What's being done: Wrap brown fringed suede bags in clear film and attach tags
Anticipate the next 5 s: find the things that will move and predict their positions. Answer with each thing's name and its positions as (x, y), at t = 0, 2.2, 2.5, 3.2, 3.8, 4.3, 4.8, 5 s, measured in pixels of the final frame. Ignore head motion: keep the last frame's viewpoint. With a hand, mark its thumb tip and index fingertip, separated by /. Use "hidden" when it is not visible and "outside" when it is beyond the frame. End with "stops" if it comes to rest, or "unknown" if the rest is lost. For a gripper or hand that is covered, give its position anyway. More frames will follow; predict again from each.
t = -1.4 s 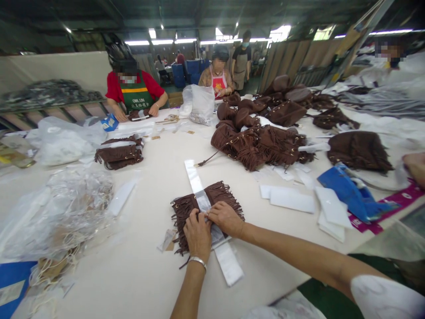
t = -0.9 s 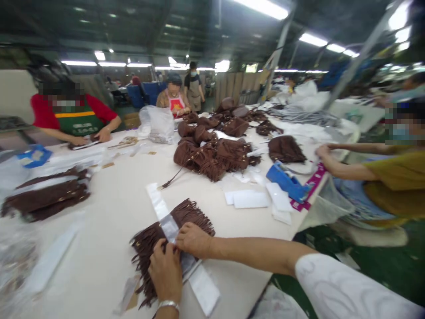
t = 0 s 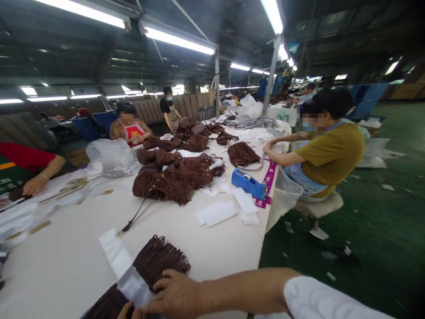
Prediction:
brown fringed suede bag with film band: (139, 288) (139, 302) (131, 309) (129, 314) outside (130, 316) (134, 307) (138, 304)

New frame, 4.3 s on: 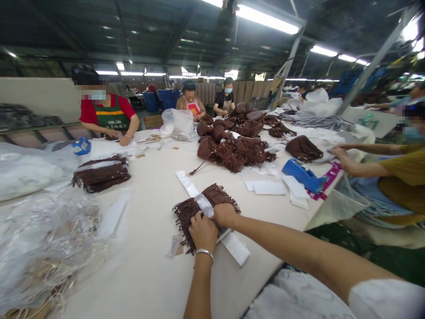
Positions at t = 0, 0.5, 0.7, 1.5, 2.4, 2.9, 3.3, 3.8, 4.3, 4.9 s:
brown fringed suede bag with film band: (206, 215) (208, 213) (210, 212) (212, 209) (212, 211) (213, 214) (214, 208) (214, 207) (213, 211) (212, 212)
left hand: (208, 220)/(209, 219) (210, 214)/(204, 215) (210, 214)/(204, 215) (214, 218)/(211, 211) (212, 246)/(197, 230) (207, 245)/(199, 237) (223, 237)/(212, 219) (219, 235)/(223, 216) (236, 216)/(228, 198) (234, 217)/(225, 199)
right hand: (212, 218)/(217, 216) (218, 218)/(218, 220) (218, 218)/(219, 221) (228, 205)/(227, 203) (236, 222)/(224, 213) (243, 211)/(236, 206) (240, 210)/(234, 204) (242, 209)/(234, 206) (207, 181)/(207, 184) (204, 182)/(207, 186)

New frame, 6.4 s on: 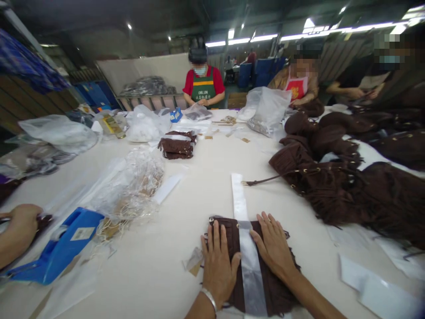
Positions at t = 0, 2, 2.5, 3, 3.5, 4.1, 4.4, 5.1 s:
brown fringed suede bag with film band: (250, 264) (246, 244) (250, 273) (249, 280) (248, 269) (252, 277) (255, 278) (263, 267)
right hand: (254, 233)/(256, 216) (223, 232)/(218, 225) (222, 229)/(215, 222) (218, 232)/(217, 221) (210, 221)/(219, 221) (235, 219)/(238, 217) (273, 289)/(275, 259) (291, 314)/(292, 277)

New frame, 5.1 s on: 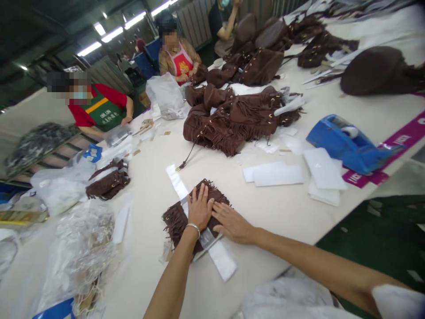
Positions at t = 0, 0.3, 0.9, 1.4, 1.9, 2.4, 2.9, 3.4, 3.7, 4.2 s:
brown fringed suede bag with film band: (196, 218) (199, 221) (202, 220) (202, 217) (197, 219) (194, 223) stops
left hand: (211, 202)/(208, 188) (223, 226)/(212, 204) (228, 216)/(216, 208) (210, 208)/(209, 207) (188, 250)/(184, 239) (218, 231)/(217, 214) (220, 232)/(217, 215) (192, 255)/(185, 239) (199, 260)/(185, 242) (198, 259)/(190, 243)
right hand: (218, 229)/(212, 209) (235, 216)/(221, 204) (217, 201)/(214, 201) (240, 207)/(236, 208) (226, 211)/(224, 204) (227, 215)/(227, 212) (228, 216)/(228, 214) (219, 231)/(213, 223) (219, 238)/(212, 225) (218, 239)/(211, 225)

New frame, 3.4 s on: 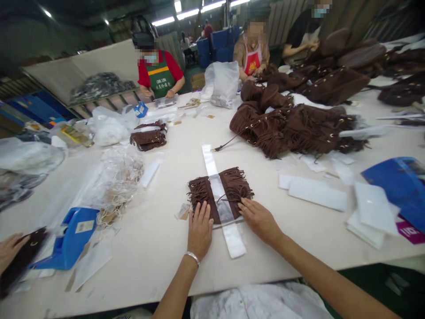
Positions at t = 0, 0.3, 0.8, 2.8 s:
brown fringed suede bag with film band: (220, 197) (219, 199) (220, 199) (187, 189)
right hand: (242, 213)/(238, 205) (242, 218)/(238, 205) (240, 219)/(236, 205) (186, 167)/(187, 170)

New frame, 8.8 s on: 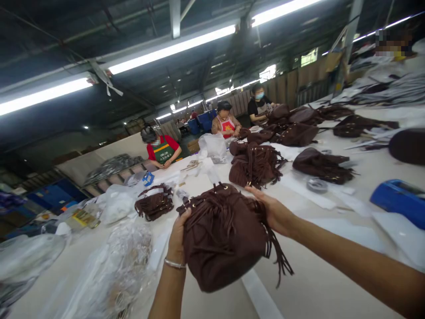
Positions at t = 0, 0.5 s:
brown fringed suede bag with wrapped strap: (224, 237) (246, 292)
left hand: (194, 210)/(198, 205) (206, 262)/(211, 255)
right hand: (248, 196)/(243, 191) (254, 251)/(248, 237)

